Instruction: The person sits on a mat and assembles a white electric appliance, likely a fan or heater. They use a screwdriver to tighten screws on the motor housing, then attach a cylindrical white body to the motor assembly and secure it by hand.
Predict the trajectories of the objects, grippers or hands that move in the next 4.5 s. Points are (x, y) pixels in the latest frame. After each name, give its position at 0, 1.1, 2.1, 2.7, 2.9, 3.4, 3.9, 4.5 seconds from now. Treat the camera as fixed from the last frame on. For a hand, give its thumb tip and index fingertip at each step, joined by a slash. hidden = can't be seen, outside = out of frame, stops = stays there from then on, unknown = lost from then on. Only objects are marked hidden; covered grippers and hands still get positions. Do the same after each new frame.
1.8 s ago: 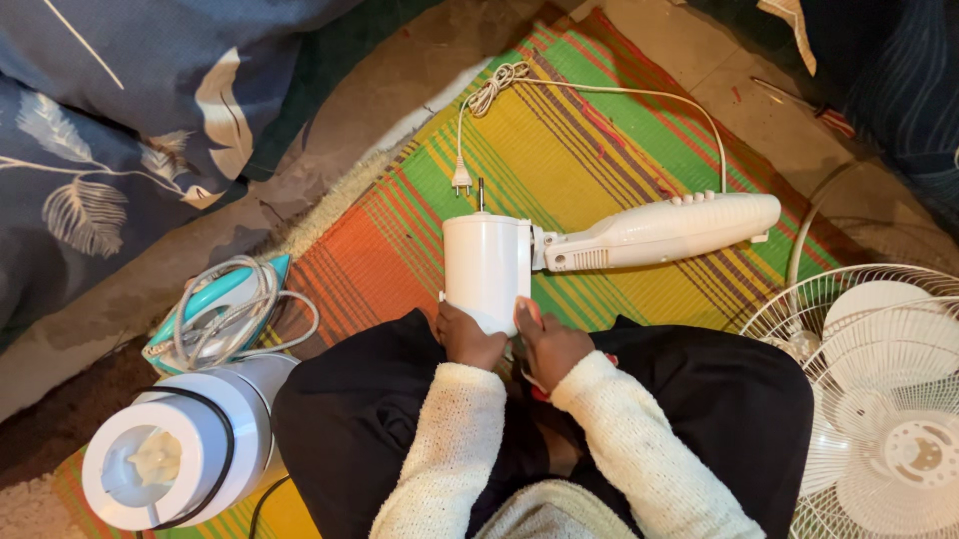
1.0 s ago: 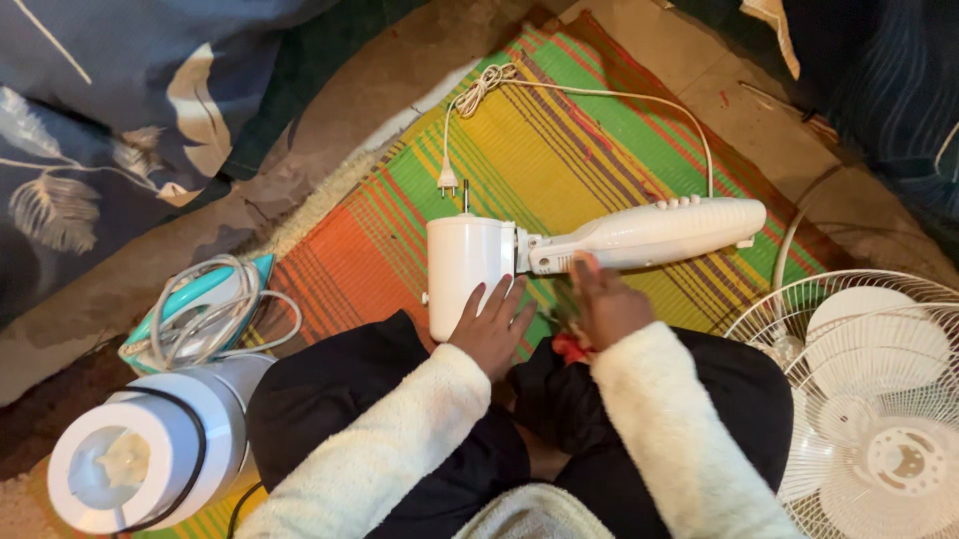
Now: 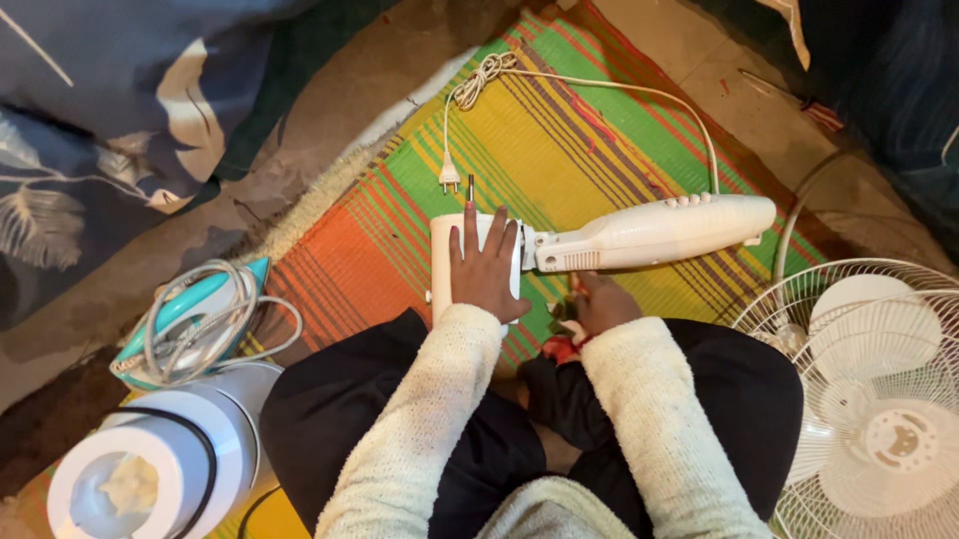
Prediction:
white fan motor and stand body with cord: (590, 246) (568, 245) (561, 244) stops
red-handled pliers: (563, 332) (541, 343) (536, 340) hidden hidden hidden hidden hidden
left hand: (521, 306)/(510, 222) (499, 288)/(498, 230) (503, 288)/(496, 239) (523, 311)/(522, 275) (522, 313)/(521, 278) (511, 319)/(502, 296) (517, 337)/(505, 300) (512, 321)/(506, 295)
right hand: (577, 293)/(576, 274) (542, 296)/(537, 267) (542, 324)/(536, 286) (542, 301)/(539, 265) (543, 303)/(540, 269) (531, 324)/(524, 280) (527, 313)/(518, 269) (521, 303)/(512, 265)

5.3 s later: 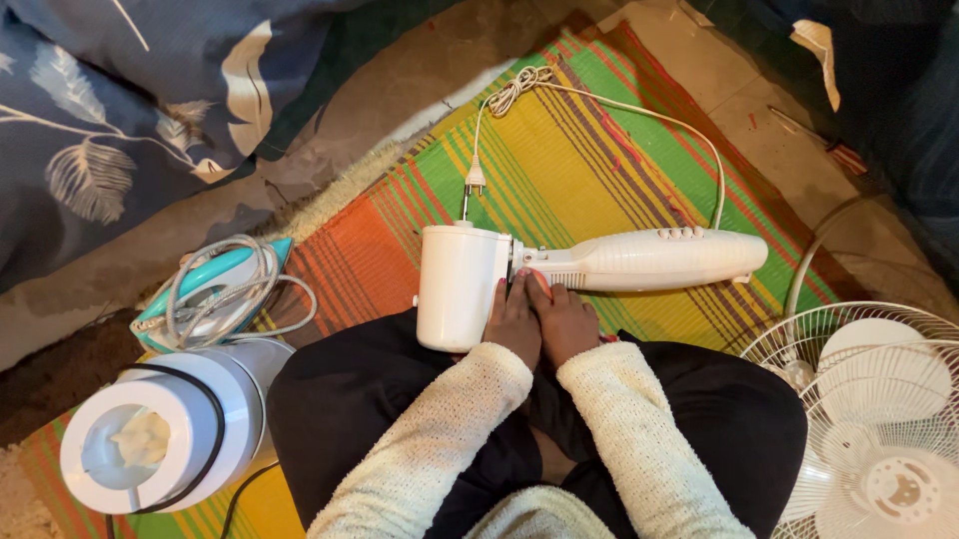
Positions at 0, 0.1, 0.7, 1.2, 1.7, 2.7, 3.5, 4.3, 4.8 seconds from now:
red-handled pliers: hidden hidden (551, 347) (547, 349) hidden hidden (532, 355) (531, 361) hidden
left hand: (528, 332)/(522, 300) (531, 329)/(528, 292) (535, 336)/(533, 298) (534, 337)/(532, 300) (533, 346)/(521, 306) (524, 349)/(517, 284) (531, 344)/(516, 293) (531, 353)/(518, 288) (533, 357)/(520, 289)
right hand: (541, 317)/(532, 277) (544, 314)/(532, 276) (564, 314)/(570, 265) (551, 305)/(568, 259) (523, 305)/(517, 271) (529, 311)/(526, 265) (526, 290)/(524, 253) (536, 345)/(530, 292) (537, 324)/(535, 278)

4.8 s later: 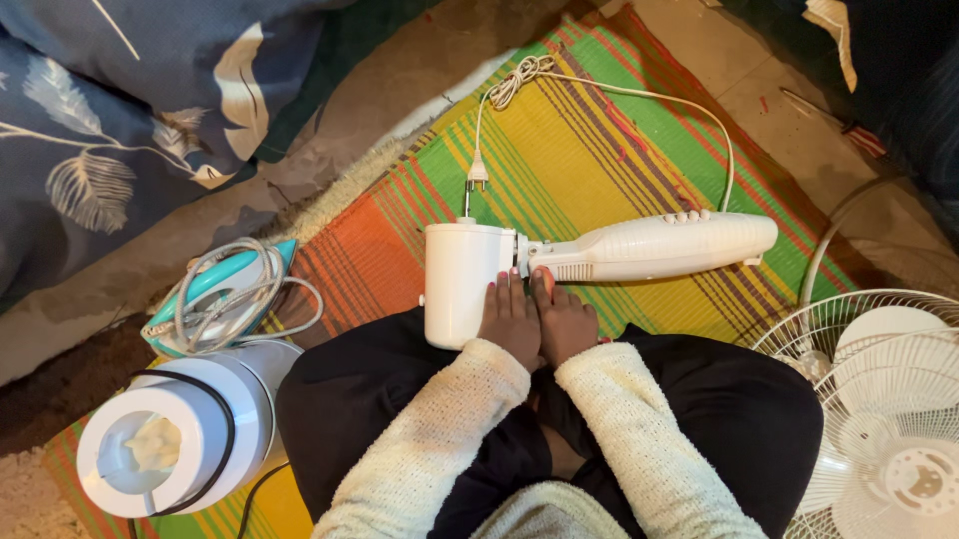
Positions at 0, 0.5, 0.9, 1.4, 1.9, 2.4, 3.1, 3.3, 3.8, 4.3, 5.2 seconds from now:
white fan motor and stand body with cord: (593, 253) (589, 255) (589, 253) (588, 250) (574, 266) (579, 257) (580, 252) (580, 251) (579, 253) (582, 255) (560, 257)
left hand: (539, 353)/(525, 285) (528, 333)/(524, 286) (535, 304)/(534, 262) (520, 286)/(533, 240) (490, 295)/(508, 235) (525, 276)/(530, 242) (522, 274)/(529, 240) (523, 273)/(529, 239) (518, 276)/(529, 239) (506, 295)/(527, 245) (503, 274)/(510, 237)
right hand: (543, 319)/(540, 274) (544, 333)/(541, 293) (550, 304)/(548, 270) (547, 311)/(549, 272) (543, 310)/(547, 270) (546, 318)/(544, 281) (548, 312)/(559, 268) stops

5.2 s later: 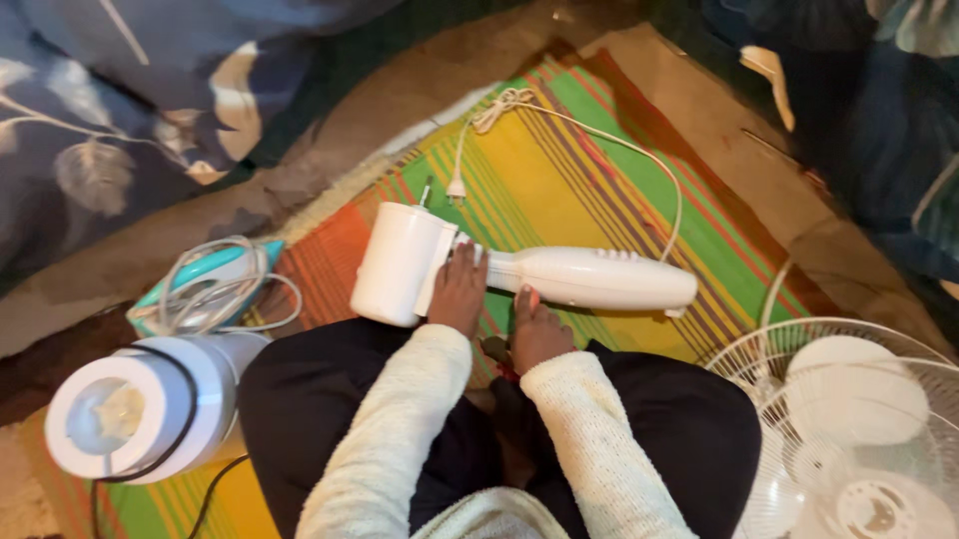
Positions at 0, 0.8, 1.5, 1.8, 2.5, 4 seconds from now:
white fan motor and stand body with cord: (527, 271) (526, 266) (530, 267) (530, 270) (522, 294) (500, 308)
red-handled pliers: (502, 358) (497, 345) (522, 348) (532, 349) (537, 355) (530, 359)
left hand: (473, 284)/(481, 248) (500, 267)/(501, 244) (496, 265)/(503, 254) (492, 271)/(500, 255) (482, 311)/(492, 285) (468, 345)/(483, 289)
right hand: (513, 334)/(529, 288) (515, 314)/(520, 277) (526, 329)/(559, 282) (554, 336)/(575, 285) (555, 328)/(572, 276) (556, 317)/(574, 290)

